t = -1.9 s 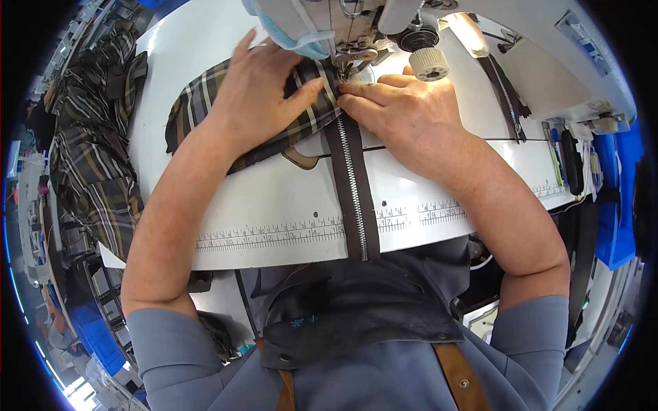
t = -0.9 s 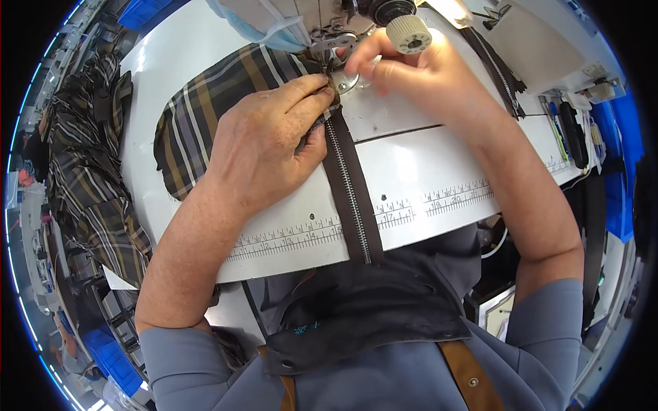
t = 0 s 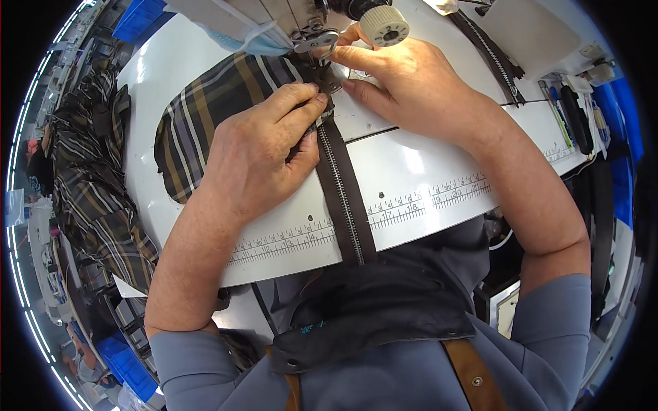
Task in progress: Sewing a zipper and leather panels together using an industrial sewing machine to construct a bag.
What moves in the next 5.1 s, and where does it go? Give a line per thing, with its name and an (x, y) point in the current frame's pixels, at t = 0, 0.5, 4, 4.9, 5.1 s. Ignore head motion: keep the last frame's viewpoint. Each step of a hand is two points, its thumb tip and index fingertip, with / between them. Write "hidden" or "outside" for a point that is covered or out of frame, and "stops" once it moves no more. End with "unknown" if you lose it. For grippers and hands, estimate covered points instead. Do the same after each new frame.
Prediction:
left hand: (307, 131)/(321, 100) (308, 133)/(324, 103) (305, 116)/(320, 85) (306, 117)/(319, 90) (308, 115)/(318, 90)
right hand: (354, 78)/(334, 59) (360, 75)/(340, 68) (375, 16)/(357, 36) (371, 12)/(361, 15) (370, 9)/(362, 15)

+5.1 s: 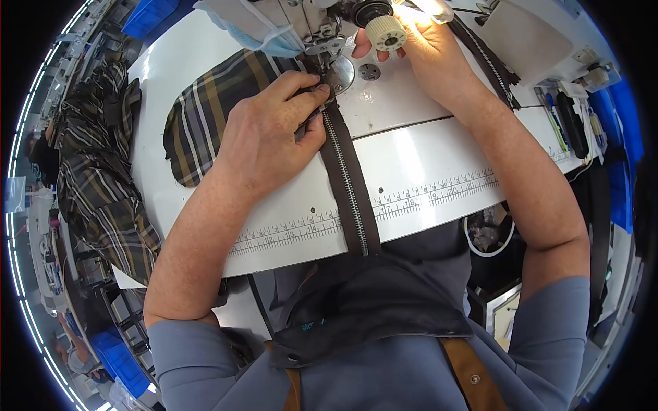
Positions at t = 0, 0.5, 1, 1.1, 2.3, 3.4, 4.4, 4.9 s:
plaid-lined dark bag panel: (231, 100) (227, 97) (225, 77) (212, 85) (213, 80) (214, 86) (215, 100) (217, 100)
brown zipper with metal teeth: (344, 173) (343, 172) (327, 177) (319, 172) (340, 166) (330, 168) (317, 169) (317, 168)
left hand: (314, 115)/(324, 92) (307, 113)/(322, 87) (280, 101)/(301, 86) (273, 88)/(294, 80) (283, 111)/(304, 92) (301, 109)/(314, 95) (298, 102)/(317, 82) (300, 100)/(316, 82)
right hand: (375, 18)/(368, 23) (358, 120)/(352, 97) (343, 145)/(333, 132) (349, 144)/(340, 132) (373, 187)/(341, 125) (355, 174)/(347, 155) (345, 160)/(344, 140) (346, 158)/(341, 138)

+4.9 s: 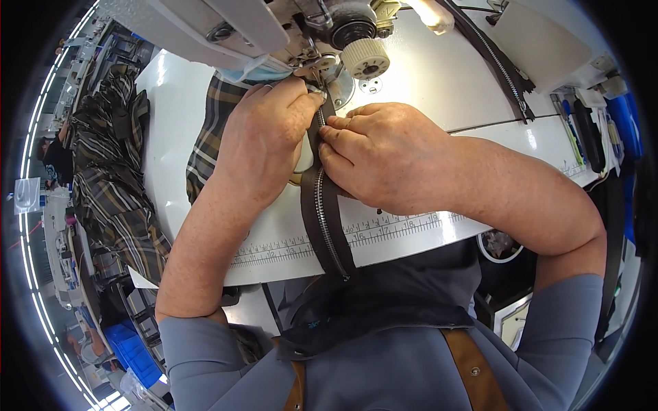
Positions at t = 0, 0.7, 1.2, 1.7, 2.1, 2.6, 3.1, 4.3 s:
plaid-lined dark bag panel: (218, 118) (211, 123) (226, 121) (245, 118) (259, 147) (278, 153) (279, 156) (254, 107)
brown zipper with metal teeth: (320, 183) (317, 185) (318, 184) (326, 185) (335, 199) (347, 215) (352, 217) (339, 148)
left hand: (302, 114)/(317, 95) (303, 122)/(307, 111) (310, 117)/(317, 108) (297, 183)/(307, 116) (268, 221)/(289, 191) (328, 207)/(343, 182) (340, 212)/(352, 184) (330, 144)/(335, 116)
right hand: (349, 173)/(344, 152) (348, 167)/(344, 148) (347, 159)/(345, 148) (351, 157)/(346, 141) (352, 190)/(347, 171) (369, 256)/(350, 237) (371, 264)/(357, 242) (365, 182)/(369, 173)

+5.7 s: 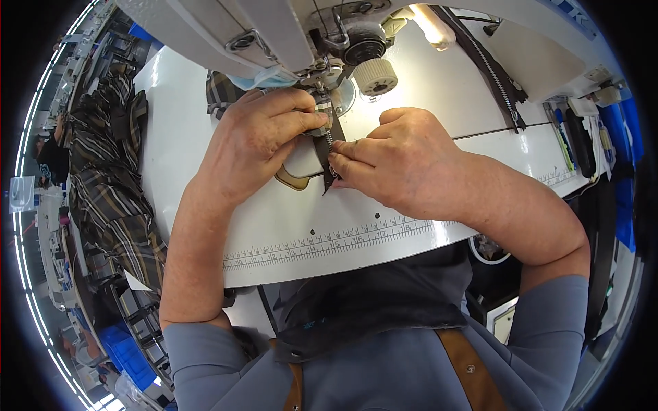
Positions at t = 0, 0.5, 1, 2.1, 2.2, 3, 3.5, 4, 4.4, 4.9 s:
plaid-lined dark bag panel: (231, 95) (224, 94) (222, 96) (229, 119) (229, 122) (243, 131) (249, 116) (252, 112) (246, 130) (220, 120)
brown zipper with metal teeth: (329, 142) (323, 134) (320, 129) (321, 120) (323, 122) hidden hidden hidden hidden hidden
left hand: (301, 137)/(322, 120) (303, 125)/(319, 108) (307, 119)/(317, 102) (307, 125)/(316, 112) (308, 126)/(316, 112) (329, 237)/(316, 166) (309, 117)/(298, 97) (301, 91)/(290, 73) (271, 190)/(266, 163) (283, 143)/(308, 107)
right hand: (354, 182)/(345, 159) (345, 166)/(340, 144) (342, 147)/(346, 144) (341, 154)/(348, 143) (342, 152)/(350, 141) (342, 144)/(359, 136) (336, 153)/(349, 133) (337, 157)/(355, 138) (338, 161)/(356, 141) (337, 179)/(345, 144)

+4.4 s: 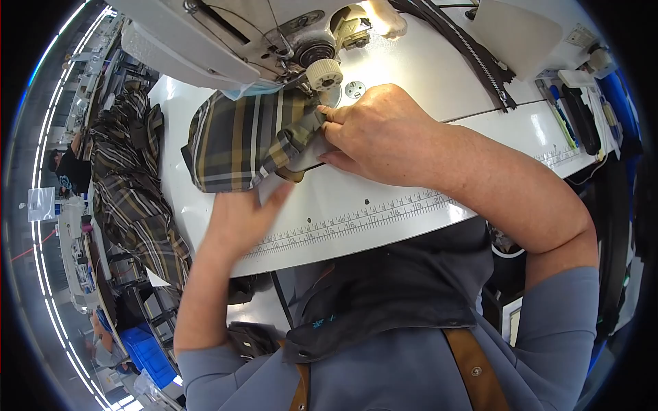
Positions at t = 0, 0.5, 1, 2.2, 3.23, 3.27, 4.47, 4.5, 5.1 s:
plaid-lined dark bag panel: (250, 134) (225, 127) (238, 119) (232, 133) (235, 136) (235, 137) (237, 135) stops
left hand: (278, 187)/(271, 163) (283, 143)/(301, 109) (295, 148)/(309, 119) (305, 133)/(314, 108) (306, 145)/(317, 117) (306, 145)/(317, 117) (302, 138)/(316, 104) (302, 137)/(316, 105) (310, 143)/(318, 107)
right hand: (334, 156)/(349, 136) (333, 173)/(338, 140) (341, 181)/(340, 147) (340, 186)/(338, 147) (350, 126)/(347, 113) (349, 126)/(345, 112) (335, 58)/(348, 74) (333, 54)/(343, 72) (341, 34)/(355, 84)

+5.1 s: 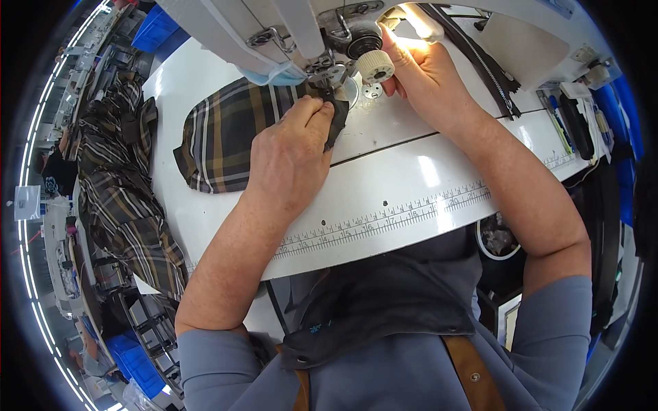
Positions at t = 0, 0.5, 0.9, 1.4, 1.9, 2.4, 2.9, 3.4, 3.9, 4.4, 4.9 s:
plaid-lined dark bag panel: (245, 128) (240, 126) (229, 161) (214, 350) (252, 353) (265, 353) (280, 349) (287, 336) (275, 335) (269, 332) (239, 296)
brown zipper with metal teeth: hidden hidden hidden (249, 310) (263, 310) (273, 308) (293, 328) (289, 282) (293, 281) (299, 290) (211, 248)
left hand: (318, 143)/(330, 106) (320, 135)/(329, 102) (294, 173)/(304, 146) (137, 327)/(132, 302) (161, 345)/(154, 331) (186, 341)/(176, 317) (227, 327)/(220, 303) (242, 315)/(228, 325) (240, 309)/(238, 292) (239, 306)/(244, 290) (152, 282)/(150, 270)
right hand: (370, 32)/(372, 84) (371, 36)/(369, 86) (364, 55)/(371, 84) (329, 271)/(270, 195) (307, 299)/(252, 251) (286, 301)/(234, 257) (252, 299)/(219, 306) (252, 301)/(257, 283) (263, 300)/(273, 285) (265, 316)/(275, 293) (306, 273)/(288, 230)

